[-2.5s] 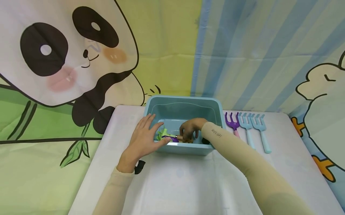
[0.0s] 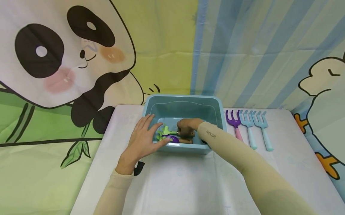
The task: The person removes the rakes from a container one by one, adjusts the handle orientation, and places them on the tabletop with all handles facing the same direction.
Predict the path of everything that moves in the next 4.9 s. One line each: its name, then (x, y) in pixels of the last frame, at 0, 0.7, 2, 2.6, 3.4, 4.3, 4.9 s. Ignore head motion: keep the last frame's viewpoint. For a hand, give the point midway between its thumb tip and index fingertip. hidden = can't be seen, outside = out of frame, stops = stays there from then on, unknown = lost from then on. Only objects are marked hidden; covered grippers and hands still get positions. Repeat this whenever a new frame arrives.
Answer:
green rake with wooden handle: (177, 133) (179, 132) (201, 110) (242, 123) (258, 160) (250, 166) (250, 165)
right hand: (181, 136) (180, 135) (202, 112) (240, 126) (254, 163) (247, 171) (246, 170)

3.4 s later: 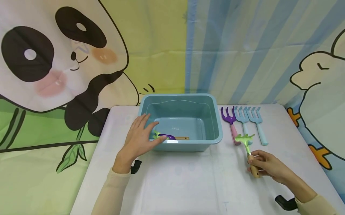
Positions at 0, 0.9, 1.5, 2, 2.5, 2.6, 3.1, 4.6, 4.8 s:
green rake with wooden handle: (250, 155) (242, 160) (241, 159) (241, 159) (239, 160) (236, 169) stops
right hand: (249, 159) (242, 166) (241, 166) (242, 167) (242, 165) (242, 162) (233, 126) (171, 131) (172, 137)

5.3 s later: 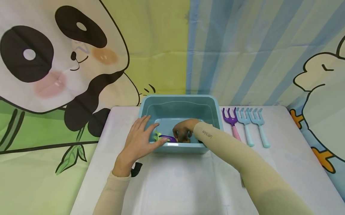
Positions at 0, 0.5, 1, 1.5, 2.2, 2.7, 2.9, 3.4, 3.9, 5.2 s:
green rake with wooden handle: (172, 139) (172, 139) (172, 138) (174, 134) (173, 123) (182, 114) (187, 112) (213, 113) (245, 125) (265, 168)
right hand: (177, 142) (180, 142) (177, 140) (178, 137) (176, 126) (182, 116) (187, 115) (216, 117) (247, 129) (267, 175)

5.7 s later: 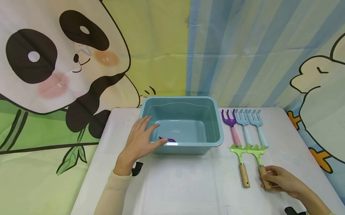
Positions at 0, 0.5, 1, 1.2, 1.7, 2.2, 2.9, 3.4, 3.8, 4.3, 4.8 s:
green rake with wooden handle: (261, 166) (259, 166) (259, 167) (260, 150) stops
right hand: (262, 174) (260, 176) (261, 172) (260, 163) (233, 126) (191, 114) (170, 131) (171, 138) (176, 144) (184, 146) (182, 147)

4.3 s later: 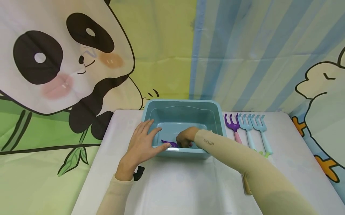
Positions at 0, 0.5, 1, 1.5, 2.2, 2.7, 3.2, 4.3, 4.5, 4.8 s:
purple rake with pink handle: (177, 145) (179, 145) (180, 139) (183, 127) (195, 112) (224, 117) (259, 133) (292, 178) (291, 180) (289, 181)
right hand: (186, 149) (184, 150) (182, 142) (183, 130) (198, 115) (224, 120) (259, 137) (289, 180) (289, 183) (287, 183)

